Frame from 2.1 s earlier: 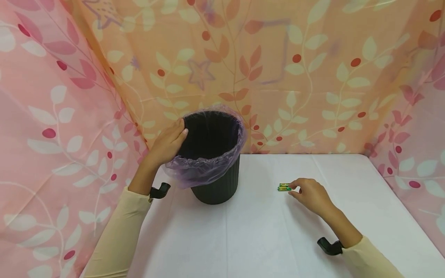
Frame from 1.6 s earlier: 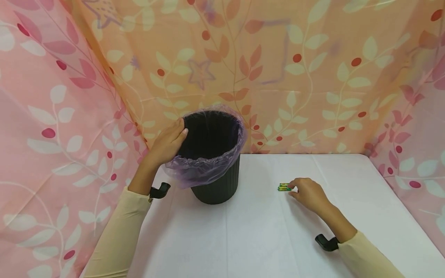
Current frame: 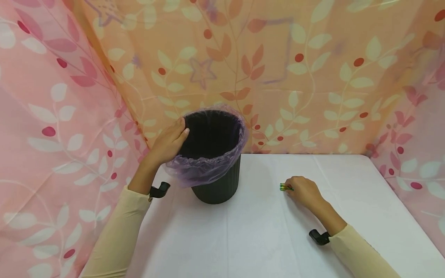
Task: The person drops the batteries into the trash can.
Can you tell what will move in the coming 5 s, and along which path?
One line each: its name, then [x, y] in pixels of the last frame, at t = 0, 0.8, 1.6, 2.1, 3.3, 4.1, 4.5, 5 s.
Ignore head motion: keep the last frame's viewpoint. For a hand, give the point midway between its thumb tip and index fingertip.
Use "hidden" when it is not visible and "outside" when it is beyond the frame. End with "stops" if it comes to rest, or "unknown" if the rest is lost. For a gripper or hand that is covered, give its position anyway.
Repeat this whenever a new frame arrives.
green and yellow battery: [285, 188] [285, 191] [281, 187] [275, 186] [265, 173] [261, 162] [253, 155] [239, 151]
right hand: [286, 191] [289, 196] [285, 192] [277, 186] [269, 171] [265, 157] [259, 152] [244, 147]

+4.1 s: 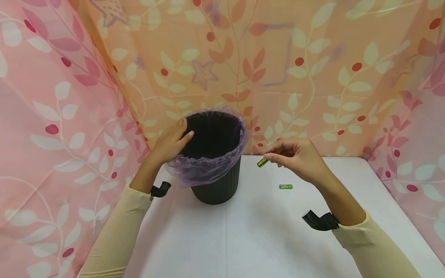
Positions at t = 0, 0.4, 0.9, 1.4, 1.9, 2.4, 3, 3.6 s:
green and yellow battery: [262, 161] [254, 155] [241, 150] [236, 149] [229, 141] [226, 141] hidden hidden
right hand: [266, 157] [260, 152] [246, 147] [237, 142] [230, 136] [225, 135] [224, 133] [241, 142]

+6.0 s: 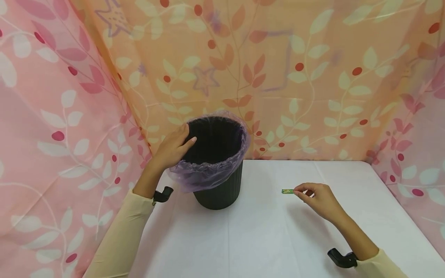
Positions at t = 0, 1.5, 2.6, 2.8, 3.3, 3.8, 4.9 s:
green and yellow battery: [288, 191] [288, 191] [286, 193] [286, 194] [286, 193] [283, 192] [271, 174]
right hand: [295, 194] [294, 194] [290, 198] [291, 198] [291, 197] [287, 192] [274, 172]

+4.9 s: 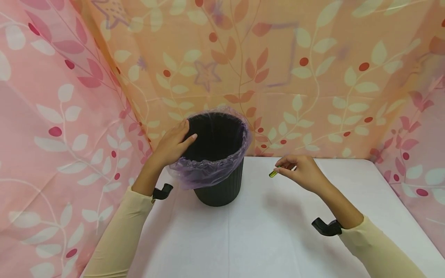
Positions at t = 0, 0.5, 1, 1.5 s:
green and yellow battery: [273, 174] [265, 166] [253, 158] [238, 152]
right hand: [276, 170] [267, 162] [255, 153] [239, 147]

